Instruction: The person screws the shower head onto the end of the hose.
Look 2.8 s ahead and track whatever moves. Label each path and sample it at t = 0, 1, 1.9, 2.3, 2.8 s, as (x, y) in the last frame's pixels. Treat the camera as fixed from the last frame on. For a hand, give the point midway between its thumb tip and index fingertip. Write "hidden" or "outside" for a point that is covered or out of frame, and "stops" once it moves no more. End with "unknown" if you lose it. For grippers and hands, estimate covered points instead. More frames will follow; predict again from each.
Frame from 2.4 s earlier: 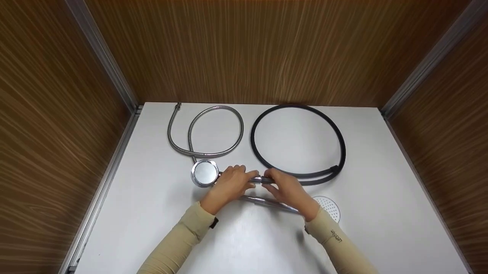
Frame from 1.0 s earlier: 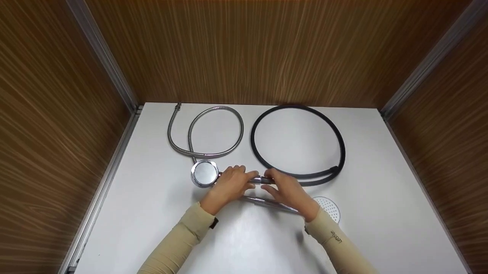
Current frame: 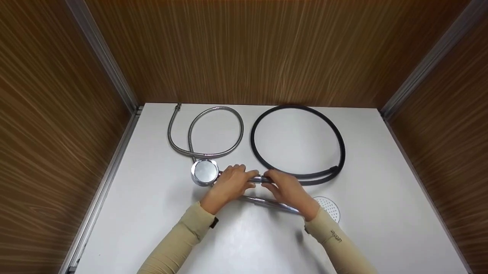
small chrome shower head: (216, 174) (217, 174) (223, 172) (227, 170) (231, 172)

